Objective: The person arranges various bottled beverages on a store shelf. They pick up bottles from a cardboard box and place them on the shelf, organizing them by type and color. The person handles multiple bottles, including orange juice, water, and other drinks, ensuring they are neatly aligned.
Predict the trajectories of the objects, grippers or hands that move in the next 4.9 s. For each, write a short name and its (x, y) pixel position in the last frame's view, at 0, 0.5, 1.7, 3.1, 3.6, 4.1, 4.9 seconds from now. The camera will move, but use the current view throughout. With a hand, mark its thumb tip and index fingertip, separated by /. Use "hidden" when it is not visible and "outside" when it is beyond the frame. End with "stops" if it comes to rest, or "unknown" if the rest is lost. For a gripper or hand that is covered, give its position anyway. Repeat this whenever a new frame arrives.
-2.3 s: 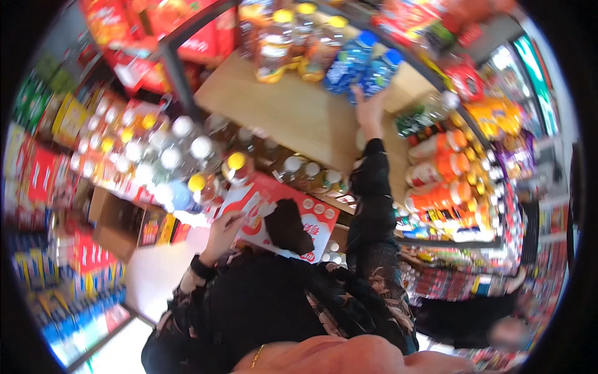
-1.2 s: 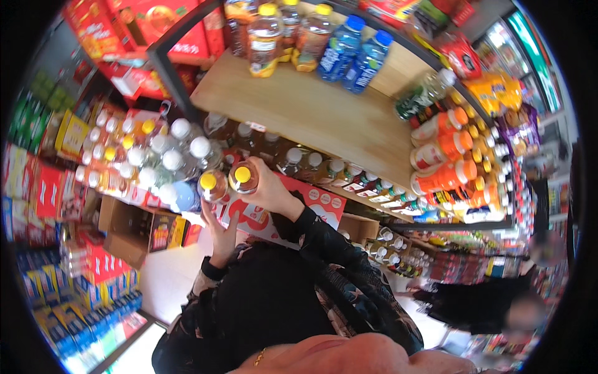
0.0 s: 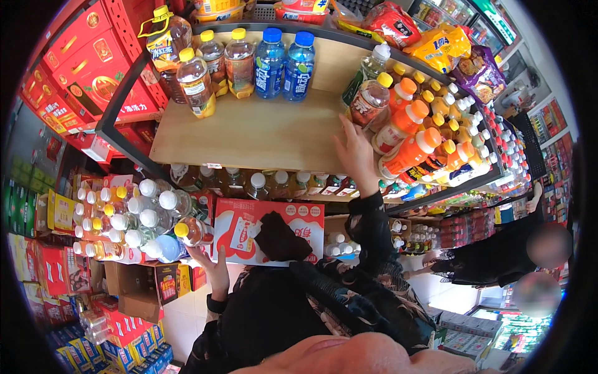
brown tea bottle with yellow cap: (192, 231) (194, 233) (372, 127) (374, 122) (379, 115) stops
clear bottle with green leaf label and white cap: (178, 203) (178, 203) (178, 203) (186, 215) (275, 188) (383, 149) (345, 101)
left hand: (221, 248)/(185, 244) (228, 247)/(192, 243) (230, 237)/(231, 229) (196, 207)/(182, 199) (261, 174)/(258, 154) (399, 140)/(390, 109) (340, 128)/(324, 104)
right hand: (342, 136)/(350, 117) (253, 215)/(246, 194) (364, 121)/(392, 109) (353, 150)/(385, 131) (355, 164)/(379, 143) (356, 188)/(377, 171) (337, 171)/(346, 154)

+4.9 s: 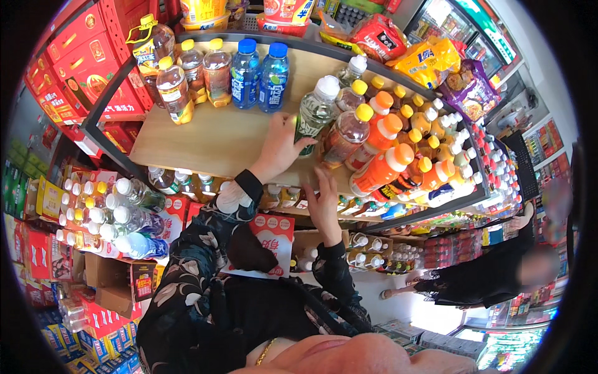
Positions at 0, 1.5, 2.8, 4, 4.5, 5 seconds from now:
clear bottle with green leaf label and white cap: (316, 114) (319, 71) stops
cloudy bottle with dark blue label: (144, 247) (144, 247) (151, 245) (347, 130) stops
left hand: (311, 141)/(297, 117) (166, 261)/(144, 257) (168, 247)/(155, 236) (338, 160)/(330, 123) (297, 184)/(294, 163) (149, 248)/(131, 249)
right hand: (307, 185)/(316, 168) (309, 184)/(310, 172) (294, 152)/(307, 142) (300, 203)/(302, 185) (303, 199)/(306, 181) (303, 198)/(308, 180)

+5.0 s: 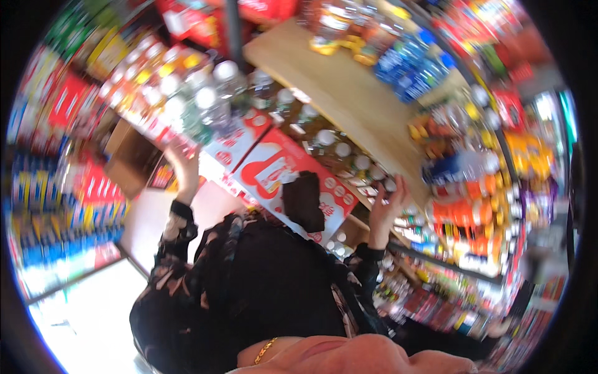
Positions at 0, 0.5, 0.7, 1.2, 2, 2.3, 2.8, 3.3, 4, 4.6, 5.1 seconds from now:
clear bottle with green leaf label and white cap: (190, 122) (188, 134) (205, 156) (423, 166) (444, 184) (447, 186) (450, 190) stops
clear bottle with purple label and white cap: (215, 110) (215, 110) (215, 110) (215, 110) (215, 110) (215, 110) (215, 110) (212, 111) (383, 126) (436, 132) (441, 138)
left hand: (200, 146)/(180, 138) (197, 140)/(179, 123) (207, 163)/(197, 141) (402, 186)/(413, 153) (418, 204)/(426, 158) (407, 204)/(419, 164) (234, 158)/(224, 143) (230, 124)/(211, 110) (364, 149)/(374, 117) (408, 153)/(420, 119) (404, 151)/(411, 114)
right hand: (381, 187)/(397, 176) (378, 189)/(397, 174) (378, 189)/(396, 175) (381, 199)/(407, 191) (402, 202)/(425, 197) (401, 200)/(424, 197) (358, 212)/(376, 196) (328, 203)/(340, 188) (329, 208)/(338, 196) (335, 237)/(343, 228) (383, 206)/(392, 196)

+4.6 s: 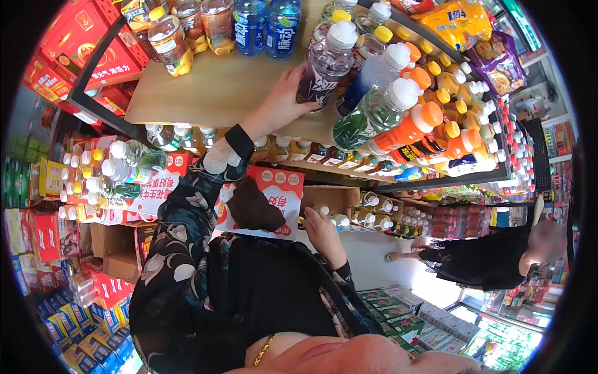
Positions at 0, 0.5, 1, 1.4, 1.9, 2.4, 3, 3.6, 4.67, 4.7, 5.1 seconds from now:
clear bottle with green leaf label and white cap: (372, 116) (372, 116) (372, 116) (372, 116) (372, 116) (372, 116) (373, 113) (380, 116) (382, 122) (381, 120) (380, 117)
clear bottle with purple label and white cap: (324, 67) (333, 55) stops
clear bottle with green leaf label and white cap: (140, 155) (140, 155) (140, 155) (143, 158) (190, 163) (330, 102) (324, 93) (341, 102) (338, 105) stops
blue Mizone drink bottle: (249, 25) (249, 25) (249, 25) (249, 25) (249, 25) (249, 25) (249, 25) (249, 25) (249, 25) (252, 18) (266, 18)
left hand: (317, 104)/(309, 64) (307, 106)/(289, 68) (134, 159)/(117, 153) (147, 152)/(136, 143) (175, 145)/(175, 127) (348, 91)/(342, 62) (326, 137)/(303, 69) (340, 140)/(310, 77) (280, 57)/(252, 26) (274, 56)/(246, 26) (273, 43)/(247, 21)
right hand: (304, 221)/(308, 208) (327, 169)/(330, 154) (339, 153)/(339, 145) (319, 177)/(322, 170) (300, 188)/(302, 181) (309, 200)/(311, 193) (339, 145)/(374, 127) (339, 148)/(372, 134) (348, 157)/(371, 147) (347, 155)/(370, 146) (344, 156)/(366, 148)

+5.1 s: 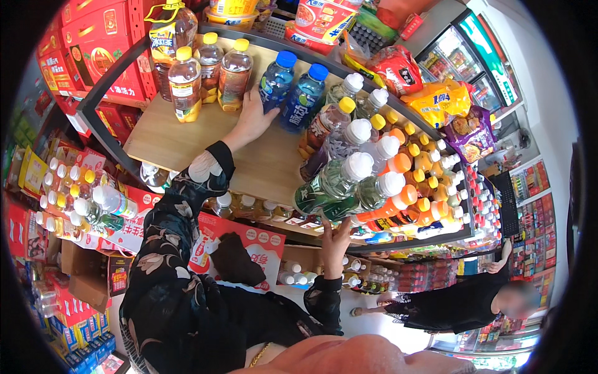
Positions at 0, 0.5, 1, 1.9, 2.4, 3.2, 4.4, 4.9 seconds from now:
blue Mizone drink bottle: (276, 84) (284, 107) (296, 119) (301, 112) stops
whitish bottle with multicolored label: (116, 201) (116, 201) (116, 201) (114, 201) (118, 209) (198, 225) (294, 136) (303, 134)
left hand: (276, 109)/(256, 82) (283, 133)/(274, 105) (287, 152)/(277, 115) (112, 196)/(102, 178) (127, 206)/(118, 196) (180, 201)/(189, 183) (282, 163)/(269, 124) (129, 240)/(128, 236)
right hand: (324, 222)/(343, 215) (325, 221)/(344, 215) (329, 219)/(351, 211) (331, 223)/(355, 211) (287, 243)/(298, 228) (224, 246)/(237, 208) (259, 204)/(267, 180) (265, 198)/(273, 177)

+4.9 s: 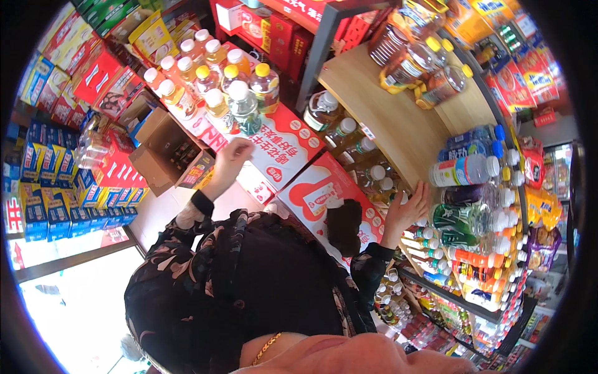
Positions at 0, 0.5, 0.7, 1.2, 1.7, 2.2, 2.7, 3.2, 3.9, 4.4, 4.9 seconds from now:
blue Mizone drink bottle: (471, 151) (471, 151) (471, 151) (471, 151) (471, 151) (471, 151) (471, 151) (471, 151) (469, 137) (468, 149) (468, 149)
yellow drink bottle with white cap: (220, 108) (218, 109) (216, 108) (256, 126) (433, 172) (453, 191) (446, 185) (449, 192) stops
left hand: (254, 150)/(254, 145) (230, 116)/(211, 98) (232, 118)/(215, 98) (253, 144)/(253, 129) (422, 171)/(433, 141) (434, 204)/(447, 167) (417, 202)/(435, 151) (419, 208)/(442, 156) (457, 131)/(453, 131) (446, 133)/(439, 123) (283, 150)/(281, 145)
right hand: (402, 191)/(422, 181) (405, 191)/(424, 181) (403, 193)/(423, 183) (399, 192)/(420, 180) (391, 208)/(413, 199) (407, 205)/(422, 204) (410, 209)/(413, 210) (403, 218)/(405, 219) (408, 207)/(408, 209) (410, 209)/(407, 205) (388, 211)/(386, 210)

